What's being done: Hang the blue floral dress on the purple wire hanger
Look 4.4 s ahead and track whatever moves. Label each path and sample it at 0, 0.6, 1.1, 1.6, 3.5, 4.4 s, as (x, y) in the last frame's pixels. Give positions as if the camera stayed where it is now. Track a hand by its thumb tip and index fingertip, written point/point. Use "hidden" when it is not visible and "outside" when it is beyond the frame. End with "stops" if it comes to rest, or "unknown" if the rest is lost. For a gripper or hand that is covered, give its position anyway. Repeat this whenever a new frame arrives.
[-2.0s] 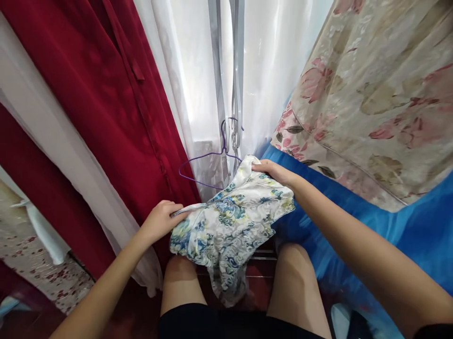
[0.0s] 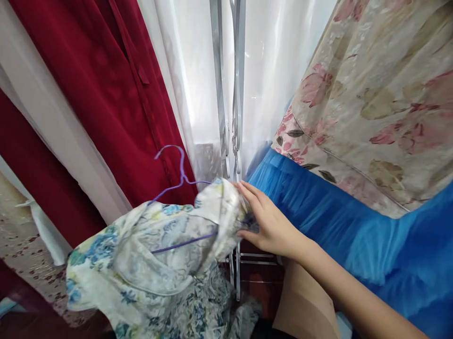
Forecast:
blue floral dress: (161, 268) (231, 229) (229, 236) (235, 231) (251, 215) (286, 309)
purple wire hanger: (183, 198) (259, 164) (237, 171) (241, 166) stops
right hand: (242, 231)/(239, 186) (287, 205)/(297, 172) (286, 210)/(284, 172) (243, 252)/(244, 266) (241, 224)/(246, 233) (279, 283)/(283, 288)

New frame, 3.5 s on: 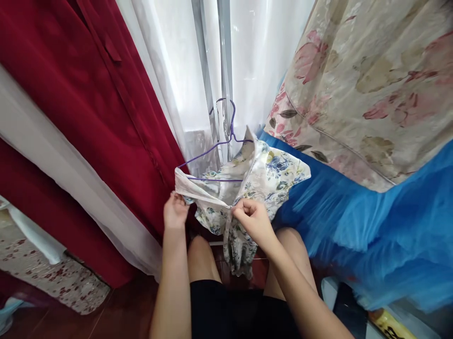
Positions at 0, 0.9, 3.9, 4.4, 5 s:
blue floral dress: (244, 200) (280, 282) hidden hidden (215, 214)
purple wire hanger: (230, 151) (230, 151) hidden hidden (219, 152)
right hand: (235, 209)/(241, 218) (273, 261)/(277, 264) (303, 312)/(261, 268) unknown

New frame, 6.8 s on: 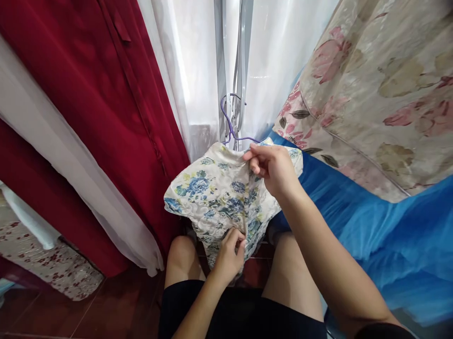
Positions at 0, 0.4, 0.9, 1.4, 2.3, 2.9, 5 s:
blue floral dress: (226, 200) (233, 207) (231, 203) (247, 200) (270, 239) (236, 212) (236, 198)
purple wire hanger: (234, 141) (234, 141) (234, 141) (234, 141) (234, 141) (234, 141) (283, 136)
left hand: (243, 241)/(244, 245) (234, 173)/(239, 163) (222, 151)/(224, 154) (172, 200)/(170, 203) (244, 241)/(241, 248) (202, 222)/(204, 224) (186, 199)/(210, 198)
right hand: (247, 148)/(243, 162) (242, 171)/(237, 186) (234, 179)/(237, 195) (246, 221)/(247, 236) (303, 199)/(303, 199) (257, 157)/(255, 156) (294, 188)/(305, 157)

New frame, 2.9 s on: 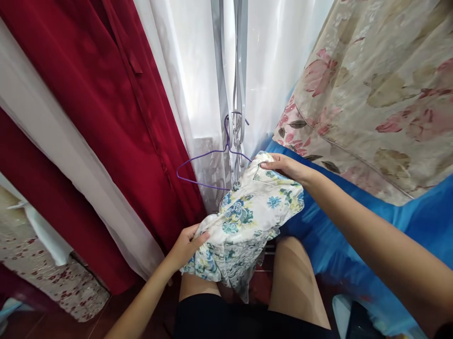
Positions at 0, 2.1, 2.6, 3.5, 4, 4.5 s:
blue floral dress: (244, 221) (242, 208) (239, 229) (230, 222) (234, 220) (253, 204)
purple wire hanger: (225, 158) (285, 147) (243, 161) (251, 157) stops
left hand: (211, 233)/(213, 235) (196, 210)/(218, 208) (215, 246)/(210, 240) (222, 267)/(218, 254) (224, 265)/(213, 253) (261, 254)/(263, 259)
right hand: (261, 167)/(258, 166) (299, 196)/(306, 166) (294, 202)/(291, 167) (245, 242)/(250, 252) (257, 244)/(262, 256) (265, 246)/(267, 256)

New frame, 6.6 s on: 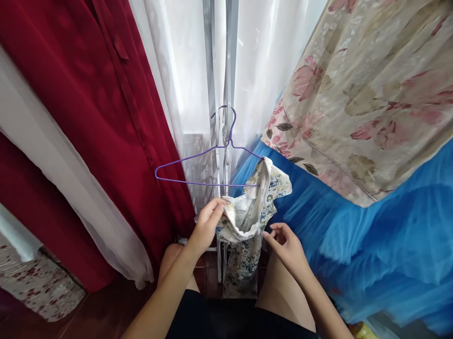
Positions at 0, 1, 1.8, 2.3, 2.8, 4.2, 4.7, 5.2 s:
blue floral dress: (248, 217) (255, 265) (221, 215) (241, 220) (231, 222) hidden (206, 218) (209, 214)
purple wire hanger: (226, 155) (226, 155) (226, 155) (226, 155) (226, 155) hidden (216, 154) (216, 154)
right hand: (265, 232)/(269, 232) (274, 234)/(278, 238) (264, 184)/(257, 173) unknown

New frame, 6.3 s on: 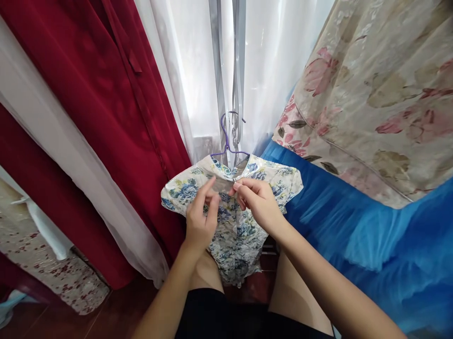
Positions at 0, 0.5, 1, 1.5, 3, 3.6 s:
blue floral dress: (232, 215) (225, 206) (241, 238) (272, 282) (234, 210) (237, 211)
purple wire hanger: (229, 153) (229, 153) (229, 153) (229, 153) (229, 153) (216, 139)
left hand: (216, 199)/(214, 181) (161, 155)/(166, 160) (202, 210)/(208, 218) (273, 261)/(276, 238) (177, 161)/(183, 156) (196, 154)/(187, 165)
right hand: (234, 185)/(231, 198) (228, 202)/(231, 213) (247, 242)/(256, 255) (279, 257)/(273, 243) (259, 166)/(257, 172) (288, 137)/(289, 155)

